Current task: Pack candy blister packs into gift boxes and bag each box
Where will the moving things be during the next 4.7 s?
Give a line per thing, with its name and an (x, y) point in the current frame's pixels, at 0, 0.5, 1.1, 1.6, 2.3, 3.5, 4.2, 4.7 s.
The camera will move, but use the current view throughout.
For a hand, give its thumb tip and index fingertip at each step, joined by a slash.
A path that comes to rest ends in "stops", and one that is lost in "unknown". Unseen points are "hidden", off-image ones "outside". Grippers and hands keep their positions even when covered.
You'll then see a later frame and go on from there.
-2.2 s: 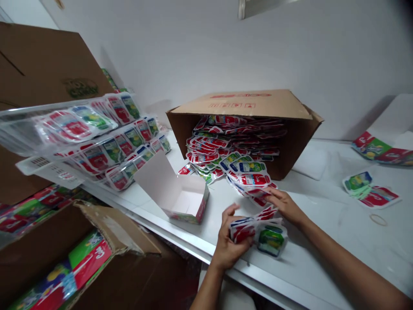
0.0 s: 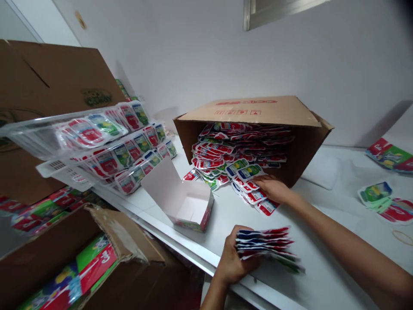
stack of candy blister packs: (265, 245) (268, 246) (265, 248) (270, 247) (268, 249) (269, 249) stops
red and green candy blister pack: hidden hidden hidden hidden hidden (265, 197) (278, 232) hidden
right hand: (259, 187)/(249, 183) (280, 227)/(265, 238) (247, 183)/(242, 181) (282, 222)/(269, 238) (273, 199)/(261, 197) (291, 225)/(272, 227) (289, 222)/(275, 233) (256, 199)/(250, 188)

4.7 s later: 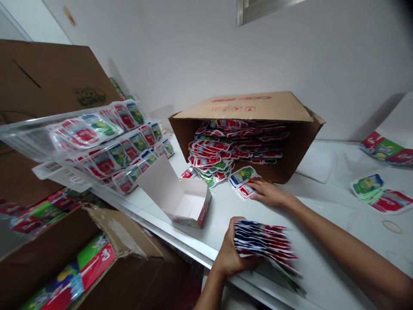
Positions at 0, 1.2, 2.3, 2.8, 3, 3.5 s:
stack of candy blister packs: (265, 245) (266, 244) (268, 237) (268, 231) (266, 228) (269, 239)
red and green candy blister pack: (245, 182) (249, 191) hidden hidden hidden hidden
left hand: (263, 264)/(248, 224) (263, 265)/(251, 226) (270, 280)/(243, 212) (271, 266)/(242, 213) (271, 278)/(244, 214) (266, 274)/(249, 221)
right hand: (251, 195)/(246, 184) (262, 195)/(256, 199) (279, 262)/(284, 211) (277, 251)/(272, 220) (276, 254)/(270, 215) (281, 263)/(270, 218)

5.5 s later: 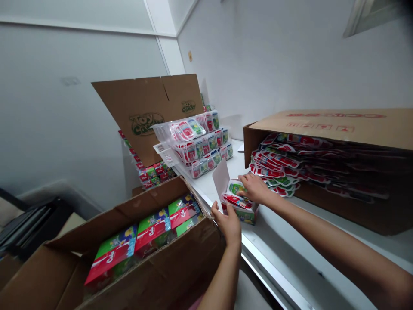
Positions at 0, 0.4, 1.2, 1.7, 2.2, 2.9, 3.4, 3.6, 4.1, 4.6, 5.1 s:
stack of candy blister packs: (239, 195) (240, 200) (287, 229) (311, 242) (342, 246) (333, 253) (336, 255) (346, 262) (343, 264) hidden hidden
Cola and Sprite gift box: (239, 205) (241, 207) (288, 238) (306, 247) (340, 271) (338, 273) (340, 272) (346, 274) (341, 273) (345, 267) (339, 267)
left hand: (227, 202)/(216, 199) (222, 195)/(229, 200) (270, 227)/(267, 216) (282, 252)/(273, 235) unknown
right hand: (237, 193)/(237, 180) (243, 212)/(232, 193) (295, 251)/(283, 215) (319, 239)/(305, 209) (367, 272)/(344, 249) (329, 279)/(307, 247) (333, 277)/(314, 249) (366, 272)/(349, 251) (370, 273)/(359, 256) (385, 307)/(375, 270) (364, 279)/(348, 240)

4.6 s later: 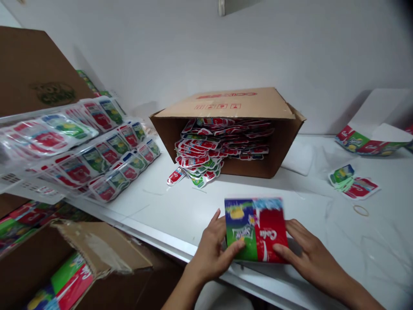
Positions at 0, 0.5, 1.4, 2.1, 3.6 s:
Cola and Sprite gift box: (256, 231) (250, 231) (245, 233) (250, 230) (267, 225)
left hand: (244, 254)/(243, 221) (240, 215)/(232, 203) (240, 215)/(230, 207) (239, 200)/(240, 202) (255, 215)/(249, 193)
right hand: (278, 249)/(270, 221) (267, 232)/(254, 208) (249, 211)/(245, 204) (266, 206)/(260, 202) (276, 248)/(284, 220)

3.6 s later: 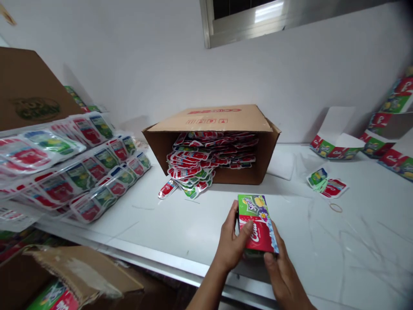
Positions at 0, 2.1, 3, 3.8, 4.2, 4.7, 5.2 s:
Cola and Sprite gift box: (256, 226) (264, 249) (264, 249) (264, 249) (274, 251) (270, 249) (270, 249)
clear plastic bag: hidden (259, 166) (232, 180) (243, 186) (270, 202) (274, 222) (273, 221)
left hand: (246, 218)/(240, 199) (233, 184)/(229, 197) (231, 192)/(209, 178) (227, 207)/(224, 194) (246, 241)/(246, 215) (258, 253)/(251, 226) (257, 252)/(250, 228)
right hand: (267, 248)/(273, 221) (290, 139)/(293, 135) (265, 177)/(261, 174) (274, 202)/(264, 191) (308, 241)/(301, 237) (309, 283)/(306, 283) (313, 231)/(291, 220)

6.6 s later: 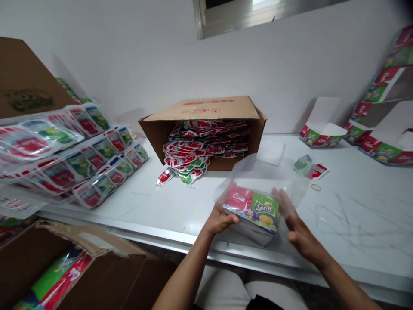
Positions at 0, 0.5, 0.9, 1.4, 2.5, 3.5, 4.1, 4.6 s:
Cola and Sprite gift box: (252, 213) (251, 215) (249, 212) (241, 195) (237, 192) (238, 196) stops
clear plastic bag: (261, 196) (260, 204) (251, 210) (241, 200) (238, 203) (241, 214) (242, 217) (243, 218)
right hand: (287, 231)/(281, 194) (276, 241)/(280, 200) (262, 233)/(263, 209) (256, 215)/(257, 212) (255, 206)/(256, 209) (272, 225)/(271, 220) (223, 249)/(223, 253) (300, 209)/(300, 215)

